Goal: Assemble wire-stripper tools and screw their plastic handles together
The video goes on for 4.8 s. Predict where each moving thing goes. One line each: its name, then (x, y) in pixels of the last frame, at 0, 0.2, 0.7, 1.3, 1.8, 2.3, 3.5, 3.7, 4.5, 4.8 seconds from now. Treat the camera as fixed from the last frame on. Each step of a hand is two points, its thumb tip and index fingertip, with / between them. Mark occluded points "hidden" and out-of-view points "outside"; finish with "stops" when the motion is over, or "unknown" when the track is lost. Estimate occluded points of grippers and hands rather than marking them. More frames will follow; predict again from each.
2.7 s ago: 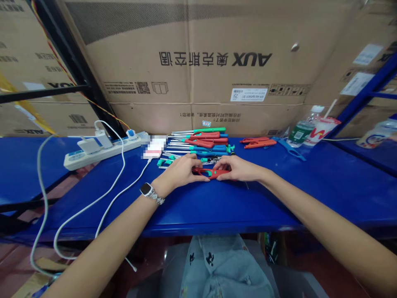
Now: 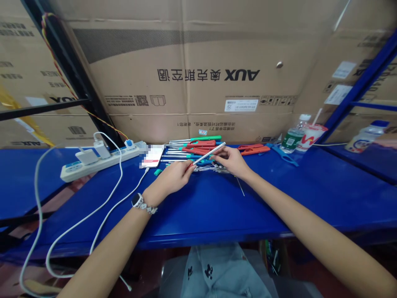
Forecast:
red-handled tool with long metal tube: (194, 164) (193, 165) (195, 166) (205, 166) (202, 167) (201, 168) (206, 162) (207, 161) (211, 156) (206, 166)
small green plastic collar: hidden hidden (230, 151) (207, 169) (202, 168) (200, 170) (209, 160) (210, 158) (211, 156) (206, 166)
left hand: (195, 166)/(190, 175) (195, 168)/(190, 175) (195, 170)/(189, 178) (203, 172)/(199, 175) (201, 174)/(202, 162) (201, 174)/(203, 162) (192, 174)/(190, 179) (197, 174)/(192, 181) (189, 154)/(186, 166) (197, 154)/(192, 166)
right hand: (210, 157)/(211, 156) (209, 157)/(210, 155) (229, 146)/(227, 150) (204, 164)/(212, 167) (199, 162)/(208, 167) (198, 167)/(208, 167) (209, 156)/(214, 160) (209, 154)/(215, 159) (210, 160)/(215, 166) (205, 176)/(213, 176)

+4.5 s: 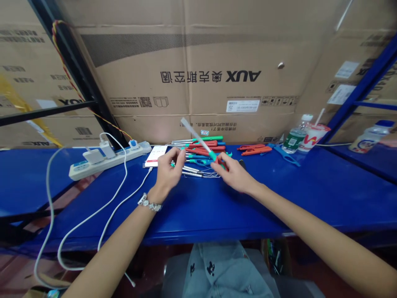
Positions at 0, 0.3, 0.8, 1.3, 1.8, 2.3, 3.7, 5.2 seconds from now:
red-handled tool with long metal tube: (213, 156) (207, 165) (204, 169) (189, 185) (186, 191) stops
small green plastic collar: (213, 156) (207, 165) (204, 168) (189, 185) hidden hidden (176, 193) hidden
black and yellow screwdriver: (246, 174) (246, 174) (246, 174) (246, 174) (245, 173) (237, 163) (218, 153) (220, 153)
left hand: (191, 154)/(189, 165) (199, 154)/(194, 166) (175, 141)/(171, 166) (195, 160)/(182, 175) (229, 188)/(224, 180) (216, 180)/(211, 184) (196, 168)/(196, 166) (203, 170)/(200, 172)
right hand: (212, 160)/(217, 165) (207, 176)/(214, 176) (204, 179)/(210, 177) (204, 179)/(205, 175) (240, 173)/(241, 168) (232, 160)/(233, 154) (214, 151)/(217, 152) (213, 152)/(216, 153)

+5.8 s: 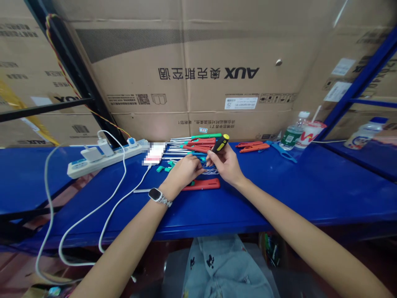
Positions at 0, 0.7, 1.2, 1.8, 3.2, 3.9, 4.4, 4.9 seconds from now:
black and yellow screwdriver: (216, 150) (220, 149) (230, 147) (223, 152) (217, 155) stops
left hand: (202, 168)/(199, 172) (204, 167)/(199, 171) (219, 187)/(211, 176) (213, 185)/(208, 181) (227, 145)/(227, 142) (228, 141)/(222, 138) stops
right hand: (208, 153)/(212, 152) (209, 151)/(215, 150) (222, 148)/(228, 149) (214, 154)/(220, 153) (213, 158)/(213, 161) (207, 162)/(216, 164) (209, 160)/(216, 162) (208, 160)/(213, 162)

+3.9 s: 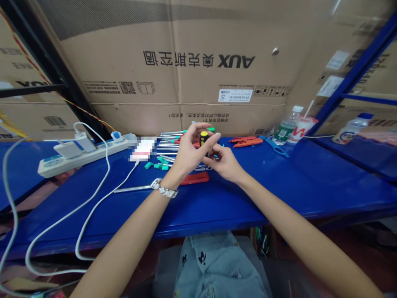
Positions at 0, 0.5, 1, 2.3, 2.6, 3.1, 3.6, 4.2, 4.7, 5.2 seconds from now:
black and yellow screwdriver: (204, 151) (207, 150) (207, 150) (207, 150) (206, 151) (205, 150) (212, 154) (225, 147) (226, 165) (224, 168)
left hand: (221, 135)/(214, 132) (222, 134)/(216, 129) (222, 135)/(217, 130) (221, 132)/(218, 135) (211, 129)/(218, 134) (202, 181)/(200, 176) (204, 181)/(203, 176) (204, 181)/(202, 176) (204, 184)/(203, 171) (197, 183)/(199, 174)
right hand: (199, 158)/(209, 160) (201, 156)/(209, 158) (200, 155)/(206, 157) (196, 158)/(209, 155) (202, 157)/(206, 157) (201, 153)/(199, 152) (198, 157)/(208, 154) (217, 147)/(221, 152) (226, 156)/(229, 164) (210, 164)/(214, 162)

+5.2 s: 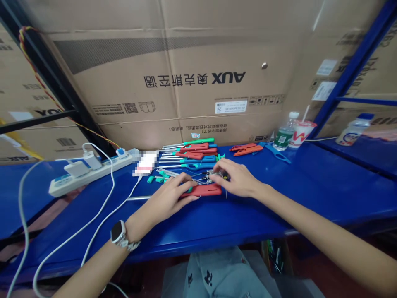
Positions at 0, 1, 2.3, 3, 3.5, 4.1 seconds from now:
red-handled tool with long metal tube: (184, 193) (196, 141) (192, 143) stops
small green plastic collar: hidden (197, 141) (186, 144) stops
orange-red plastic handle half: hidden (247, 145) (242, 148) (213, 166) (201, 174) (203, 153)
orange-red plastic handle half: hidden (246, 142) (242, 147) (215, 160) (205, 156) (208, 157)
left hand: (198, 195)/(200, 185) (192, 143)/(197, 140) (232, 151)/(234, 145) (208, 165)/(208, 157) (193, 173)/(192, 167) (197, 152)/(194, 150)
right hand: (210, 175)/(214, 173) (209, 141)/(207, 136) (244, 155)/(240, 146) (219, 166)/(215, 159) (210, 156)/(210, 164) (217, 156)/(216, 162)

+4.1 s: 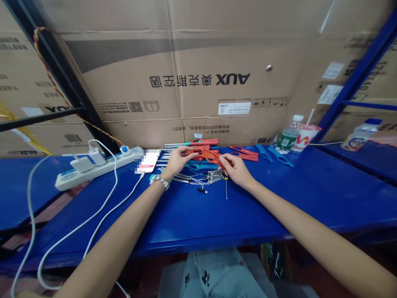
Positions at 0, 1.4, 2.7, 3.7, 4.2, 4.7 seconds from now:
orange-red plastic handle half: (205, 154) (198, 198) stops
wired metal inner assembly: (198, 179) (197, 179) (199, 166) stops
left hand: (199, 153)/(196, 151) (183, 180)/(188, 179) (186, 158)/(189, 158) (185, 160)/(186, 159) (186, 162)/(188, 161) (186, 163)/(186, 163)
right hand: (219, 158)/(218, 163) (208, 183)/(208, 183) (214, 170)/(210, 167) (206, 173)/(204, 172) (208, 173)/(206, 174) (208, 176)/(206, 175)

